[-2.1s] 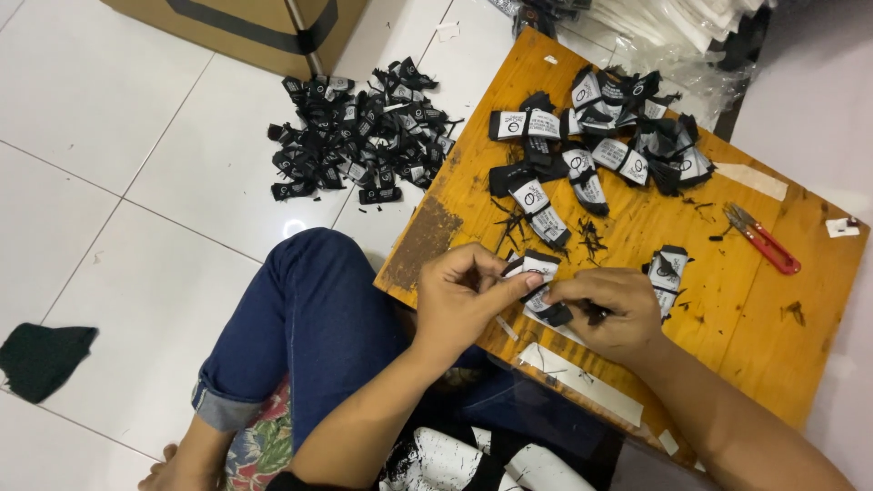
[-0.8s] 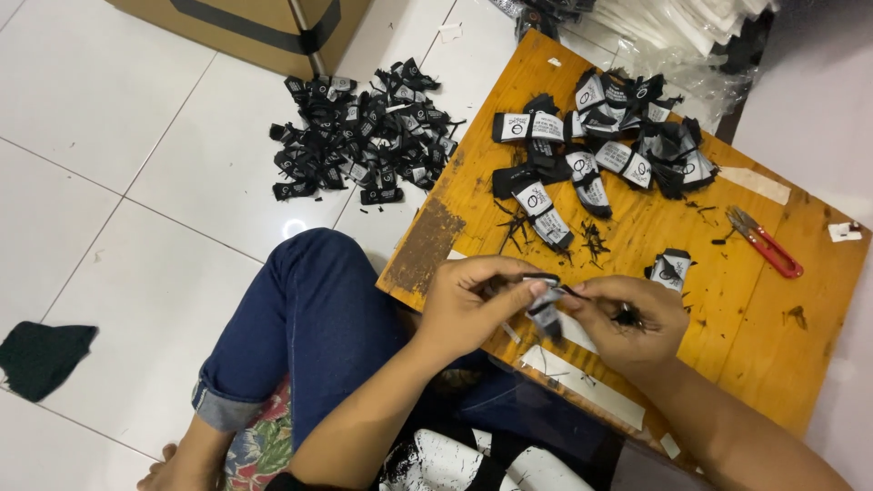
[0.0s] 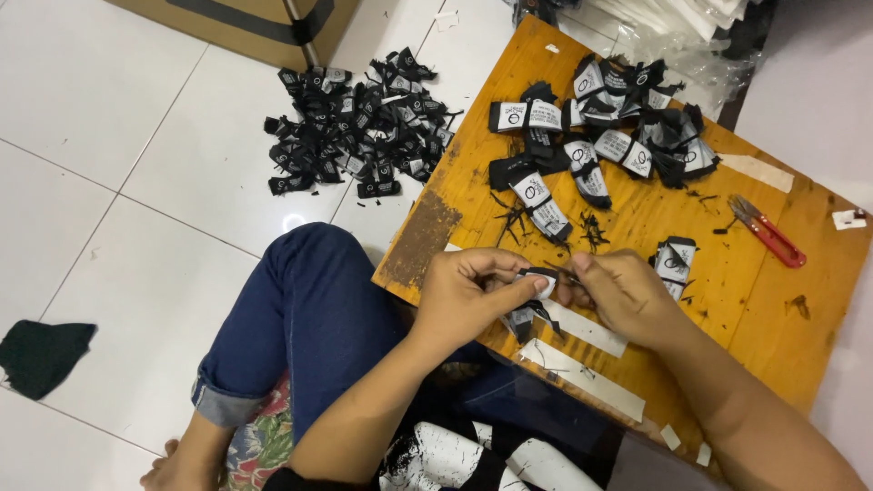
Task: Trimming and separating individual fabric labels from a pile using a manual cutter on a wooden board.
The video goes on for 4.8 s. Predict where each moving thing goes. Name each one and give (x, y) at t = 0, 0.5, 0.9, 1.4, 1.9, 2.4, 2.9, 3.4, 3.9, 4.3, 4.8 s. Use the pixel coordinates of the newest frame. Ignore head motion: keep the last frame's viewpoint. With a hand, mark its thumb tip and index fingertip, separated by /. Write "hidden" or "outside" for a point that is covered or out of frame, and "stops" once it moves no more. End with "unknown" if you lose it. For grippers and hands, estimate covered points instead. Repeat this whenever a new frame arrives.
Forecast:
bundle of black and white fabric labels: (532, 300) (532, 307) (533, 308) (532, 311) (542, 292) (542, 275) (539, 278) (556, 291) (541, 278) (547, 284) (547, 285)
black thread snips: (569, 274) (559, 285) (559, 285) (556, 288) (603, 267) (617, 257) (630, 249) (623, 277) (624, 275) (630, 275) (621, 293)
left hand: (541, 289)/(532, 274) (541, 296)/(533, 279) (539, 298)/(535, 281) (538, 300)/(535, 283) (546, 293)/(531, 272) (523, 269)/(522, 248) (527, 267)/(520, 246) (528, 259)/(518, 206) (548, 273)/(558, 293) (572, 285)/(576, 288) (533, 269)/(544, 291)
right hand: (579, 254)/(572, 313) (568, 263)/(575, 320) (567, 265)/(572, 320) (565, 268)/(579, 322) (555, 286)/(556, 269) (565, 262)/(567, 254) (586, 248)/(573, 225) (561, 287)/(566, 272) (563, 281)/(578, 257) (569, 277)/(575, 269) (568, 276)/(572, 281)

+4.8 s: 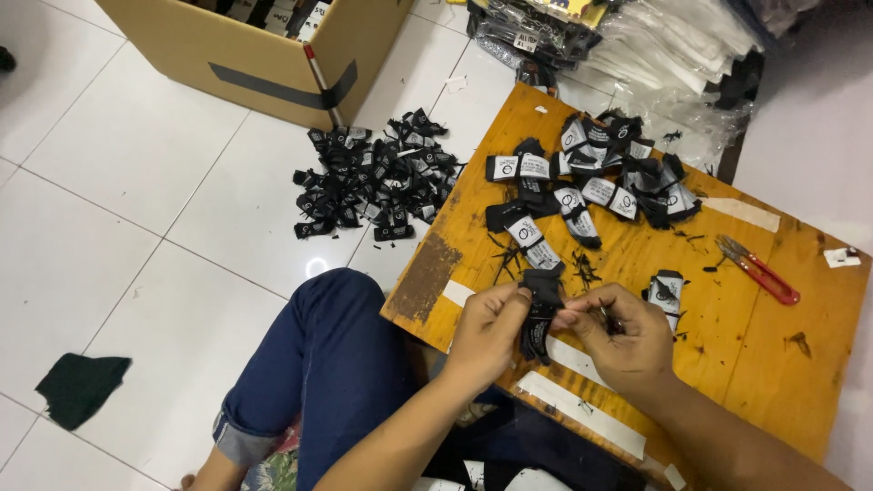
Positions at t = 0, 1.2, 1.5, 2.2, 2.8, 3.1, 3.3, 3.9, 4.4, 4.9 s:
bundle of black and white fabric labels: (540, 314) (530, 315) (524, 315) stops
black thread snips: (610, 321) (619, 289) (568, 311) (554, 314) stops
left hand: (526, 299)/(537, 319) (544, 319)/(547, 312) (541, 317)/(540, 304) (537, 320)/(538, 307) (538, 322)/(539, 310) (537, 321)/(538, 309) (536, 321)/(539, 311) (543, 324)/(544, 308) stops
right hand: (559, 305)/(563, 310) (572, 292)/(570, 287) (578, 287)/(570, 340) (565, 306)/(581, 347) (567, 307)/(581, 354) stops

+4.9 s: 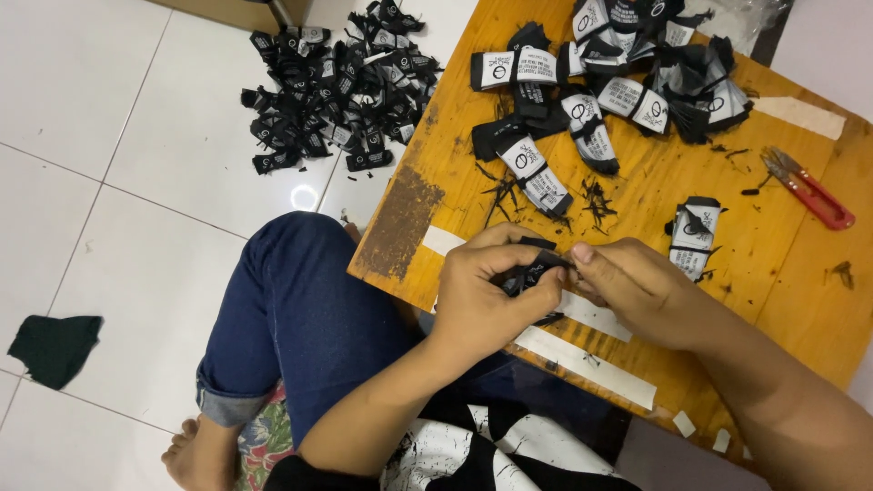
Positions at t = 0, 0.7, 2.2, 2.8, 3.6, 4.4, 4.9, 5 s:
black thread snips: (565, 263) (566, 265) (572, 264) (568, 264) (565, 264) (607, 253) (642, 252) (676, 230)
left hand: (558, 285)/(557, 266) (564, 287)/(564, 271) (558, 280)/(561, 269) (557, 280)/(561, 272) (554, 279)/(558, 271) (548, 266)/(563, 272) (522, 257)/(558, 262) (523, 255)/(559, 263)
right hand: (579, 254)/(596, 309) (577, 256)/(588, 312) (585, 254)/(603, 306) (584, 254)/(603, 309) (581, 256)/(603, 310) (615, 219)/(590, 273) (586, 246)/(584, 239) (612, 225)/(606, 219)

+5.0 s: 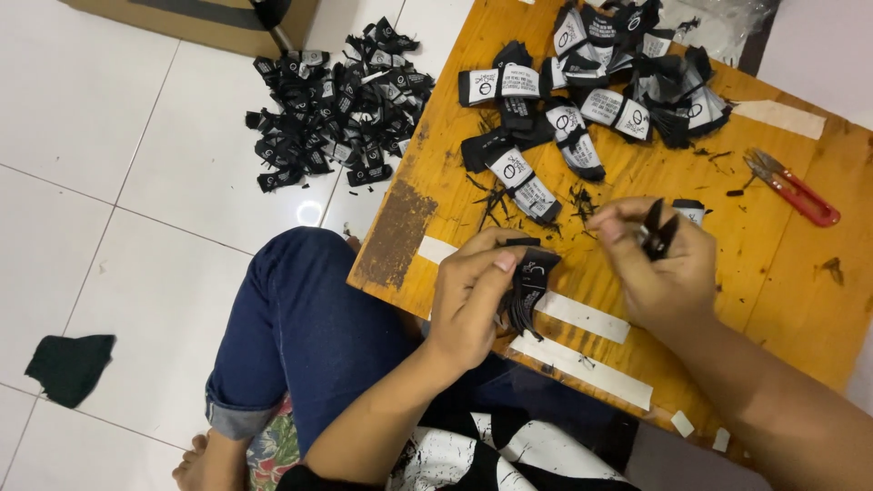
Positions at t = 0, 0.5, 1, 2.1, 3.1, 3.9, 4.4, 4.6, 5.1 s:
black thread snips: (659, 230) (621, 251) (608, 251) (567, 272) (561, 271) stops
left hand: (510, 259)/(547, 266) (541, 271)/(547, 264) (545, 273)/(549, 264) (549, 277)/(549, 277) (551, 281)/(550, 277) stops
right hand: (598, 228)/(593, 222) (566, 255)/(565, 243) (553, 267)/(549, 249) (581, 241)/(606, 310) (578, 242)/(604, 314) stops

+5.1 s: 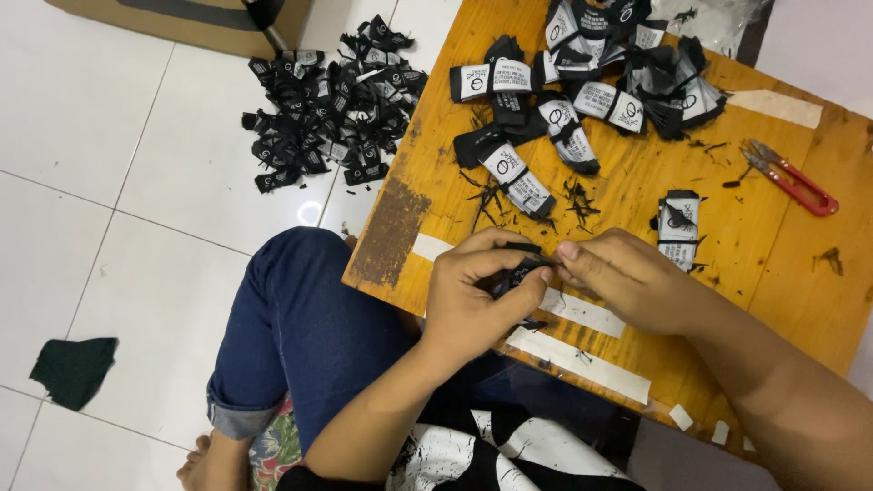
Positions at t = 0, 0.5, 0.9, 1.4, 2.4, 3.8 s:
bundle of black and white fabric labels: (518, 278) (519, 279) (520, 281) (518, 275) (532, 265) (530, 284)
black thread snips: (552, 262) (552, 262) (550, 264) (586, 248) (625, 247) (618, 223)
left hand: (547, 275)/(545, 271) (548, 275)/(549, 272) (551, 278)/(548, 277) (548, 270)/(547, 264) (531, 264)/(540, 235) (536, 264)/(539, 265)
right hand: (567, 236)/(599, 308) (562, 236)/(597, 308) (563, 239)/(594, 311) (597, 217)/(576, 269) (552, 261)/(562, 241) (561, 240)/(563, 227)

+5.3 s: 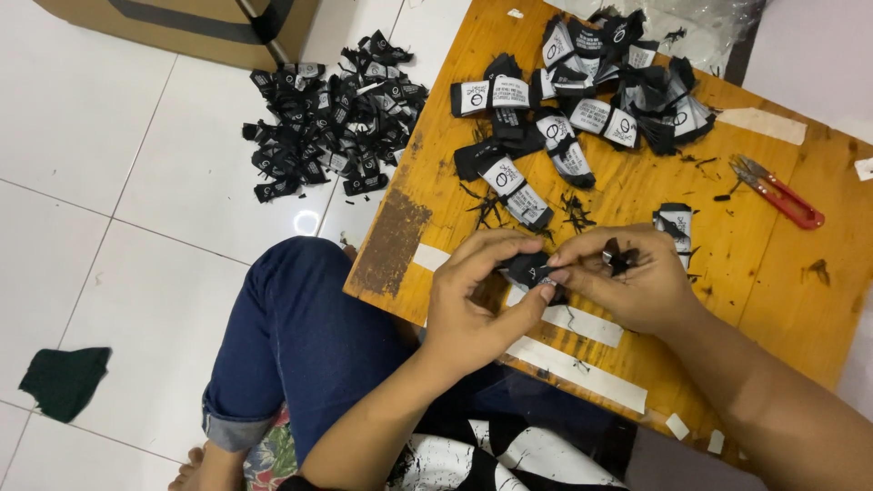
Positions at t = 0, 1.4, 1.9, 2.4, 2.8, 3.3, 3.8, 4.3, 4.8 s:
bundle of black and white fabric labels: (532, 276) (520, 299) stops
black thread snips: (618, 256) (604, 250) (574, 271) (561, 274) (558, 273) stops
left hand: (552, 289)/(538, 247) (535, 285)/(550, 300) (538, 282)/(545, 284) (538, 282)/(544, 287) (535, 277)/(544, 285) (538, 278)/(543, 285) (536, 279)/(544, 287) stops
right hand: (552, 274)/(554, 265) (632, 225)/(575, 247) (587, 236)/(597, 311) (578, 247)/(607, 321) (573, 250)/(608, 321) stops

